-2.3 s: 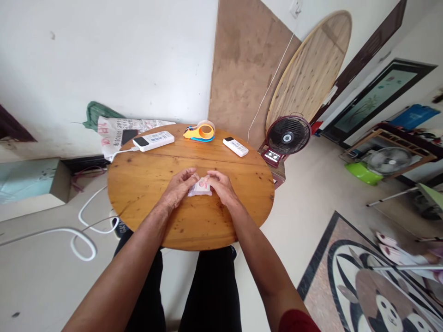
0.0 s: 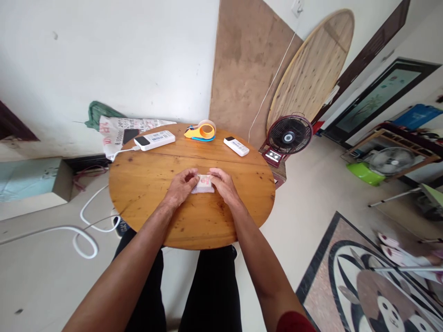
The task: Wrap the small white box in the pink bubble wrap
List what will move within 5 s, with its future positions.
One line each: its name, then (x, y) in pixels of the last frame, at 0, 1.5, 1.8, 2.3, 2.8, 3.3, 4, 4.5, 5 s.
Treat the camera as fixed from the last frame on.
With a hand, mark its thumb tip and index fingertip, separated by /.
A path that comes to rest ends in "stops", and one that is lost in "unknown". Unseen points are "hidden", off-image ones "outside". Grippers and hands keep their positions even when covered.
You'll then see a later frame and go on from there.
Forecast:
left hand: (203, 177)/(199, 173) (203, 178)/(200, 170) (202, 179)/(200, 170) (196, 174)/(192, 167) (196, 172)/(192, 169) (194, 174)/(192, 170) (195, 174)/(193, 171) (205, 180)/(199, 172) (207, 180)/(204, 171)

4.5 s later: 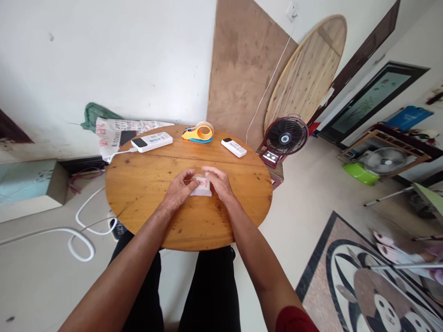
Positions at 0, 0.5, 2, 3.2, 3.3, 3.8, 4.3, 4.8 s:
left hand: (202, 182)/(197, 173) (205, 181)/(201, 172) (202, 183)/(202, 176) (205, 182)/(201, 172) (205, 182)/(203, 174) stops
right hand: (206, 173)/(202, 169) (207, 176)/(202, 176) (211, 177)/(208, 173) (204, 176)/(202, 177) (205, 177)/(203, 179) (204, 180)/(202, 182) (204, 182)/(201, 183) (206, 184)/(201, 186)

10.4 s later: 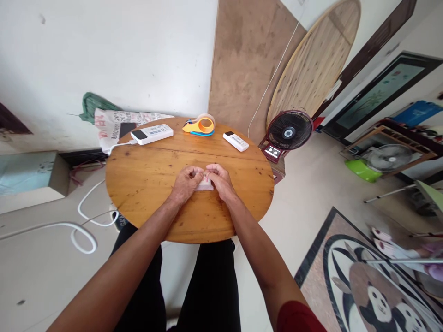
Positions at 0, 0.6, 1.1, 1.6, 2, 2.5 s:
left hand: (202, 175)/(203, 173) (202, 174)/(203, 173) (203, 174)/(204, 174) (190, 166)/(190, 164) stops
right hand: (207, 175)/(207, 169) (207, 173)/(208, 169) (209, 173)/(207, 170) (216, 168)/(214, 166) (212, 170)/(211, 169) (211, 173)/(209, 170)

